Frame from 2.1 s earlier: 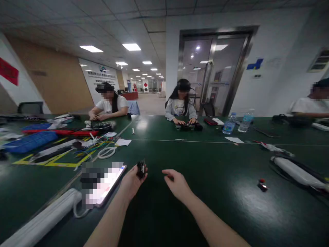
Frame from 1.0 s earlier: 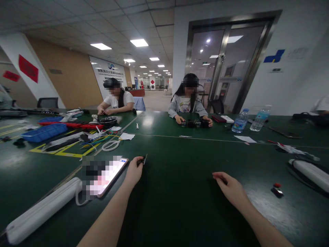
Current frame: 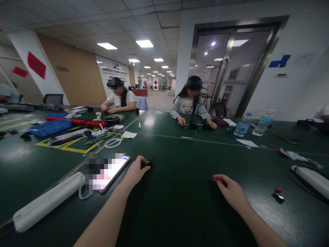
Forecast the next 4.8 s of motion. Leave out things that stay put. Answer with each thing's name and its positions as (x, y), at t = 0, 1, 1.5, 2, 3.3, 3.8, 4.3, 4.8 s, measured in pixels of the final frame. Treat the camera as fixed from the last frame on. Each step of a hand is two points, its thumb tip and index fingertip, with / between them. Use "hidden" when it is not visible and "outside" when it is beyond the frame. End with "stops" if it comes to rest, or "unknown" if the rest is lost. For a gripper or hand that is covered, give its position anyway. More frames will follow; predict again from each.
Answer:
small black plastic device: (147, 163) (147, 164) (147, 163) (147, 163) (194, 189) (195, 189) (195, 189) (192, 185)
tiny round metallic piece: hidden hidden hidden hidden hidden (212, 174) (229, 174) hidden
left hand: (148, 167)/(146, 162) (147, 168)/(145, 161) (147, 167)/(149, 163) (148, 167)/(148, 163) (192, 195)/(194, 179) (194, 196)/(194, 178) (193, 195)/(194, 182) (188, 190)/(191, 179)
right hand: (217, 181)/(213, 177) (218, 181)/(212, 177) (218, 181)/(213, 178) (217, 181)/(212, 177) (202, 200)/(197, 191) (215, 180)/(212, 175) (230, 175)/(229, 172) (233, 175)/(231, 173)

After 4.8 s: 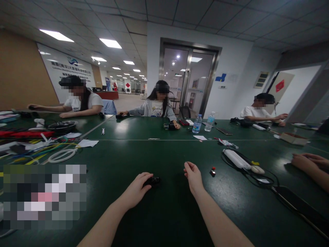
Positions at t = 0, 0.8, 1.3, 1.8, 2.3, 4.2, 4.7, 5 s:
small black plastic device: (153, 180) (151, 179) (150, 179) (149, 181) (149, 179) (103, 168) (116, 169) (124, 170)
left hand: (148, 186)/(153, 175) (146, 183)/(151, 173) (147, 184)/(151, 173) (147, 185)/(151, 174) (148, 184)/(152, 174) (99, 171)/(100, 166) unknown
right hand: (186, 163)/(186, 162) (180, 166)/(181, 162) (169, 169)/(169, 164) (154, 184)/(151, 180) (154, 183)/(151, 180) (178, 172)/(174, 168) stops

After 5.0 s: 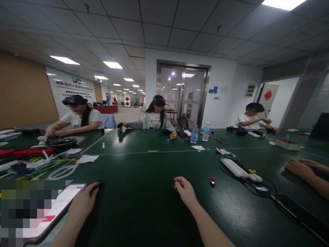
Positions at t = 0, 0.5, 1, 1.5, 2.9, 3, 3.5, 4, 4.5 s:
small black plastic device: (124, 184) (138, 185) (152, 200) (154, 198) (153, 198) (154, 198) (152, 200) (152, 200) (126, 185)
right hand: (177, 183)/(174, 181) (175, 185)/(172, 182) (159, 209)/(155, 200) (170, 181)/(169, 179) (176, 177)/(174, 176) (168, 186)/(166, 182) (159, 202)/(153, 198) (159, 204)/(154, 201) (173, 187)/(169, 185)

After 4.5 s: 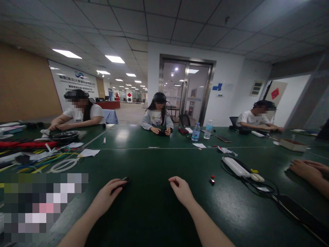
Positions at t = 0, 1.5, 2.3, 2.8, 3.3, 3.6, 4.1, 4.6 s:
small black plastic device: (125, 180) (96, 183) (96, 182) (121, 190) (152, 199) stops
left hand: (120, 188)/(126, 183) (95, 183)/(95, 180) (94, 184)/(95, 180) unknown
right hand: (172, 184)/(168, 182) (170, 187)/(166, 185) (172, 178)/(175, 178) (177, 173)/(176, 178) (161, 194)/(159, 188) (157, 208)/(155, 201) (173, 175)/(172, 174) (174, 175)/(174, 172)

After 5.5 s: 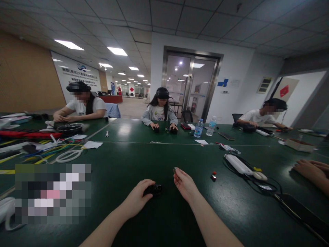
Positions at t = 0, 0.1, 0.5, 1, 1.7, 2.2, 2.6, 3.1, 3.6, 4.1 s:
small black plastic device: (154, 189) (154, 189) (153, 189) (152, 190) (152, 191) (152, 191) (152, 191) (121, 170) (107, 172) (107, 172)
left hand: (150, 195)/(155, 183) (150, 195)/(156, 183) (150, 195)/(155, 183) (151, 195)/(154, 184) (151, 196)/(156, 189) (151, 196)/(155, 191) (150, 196)/(157, 191) (119, 176)/(122, 171) (104, 173)/(105, 170) (105, 174)/(105, 170)
right hand: (176, 170)/(176, 169) (176, 170)/(176, 169) (172, 172)/(172, 169) (158, 194)/(154, 189) (158, 195)/(153, 191) (158, 195)/(154, 191) (159, 192)/(155, 190) (169, 181)/(167, 178) stops

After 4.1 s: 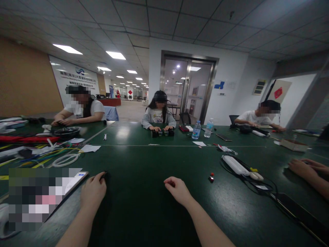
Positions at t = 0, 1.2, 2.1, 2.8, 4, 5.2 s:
small black plastic device: (105, 176) (105, 175) (136, 182) (154, 195) (152, 194) (150, 194)
left hand: (103, 178)/(103, 173) (102, 178)/(103, 173) (131, 187)/(134, 173) (149, 201)/(155, 187) stops
right hand: (167, 185)/(164, 183) (166, 185)/(164, 183) (163, 188)/(161, 182) (171, 173)/(170, 171) (176, 171)/(174, 172) (156, 199)/(152, 194)

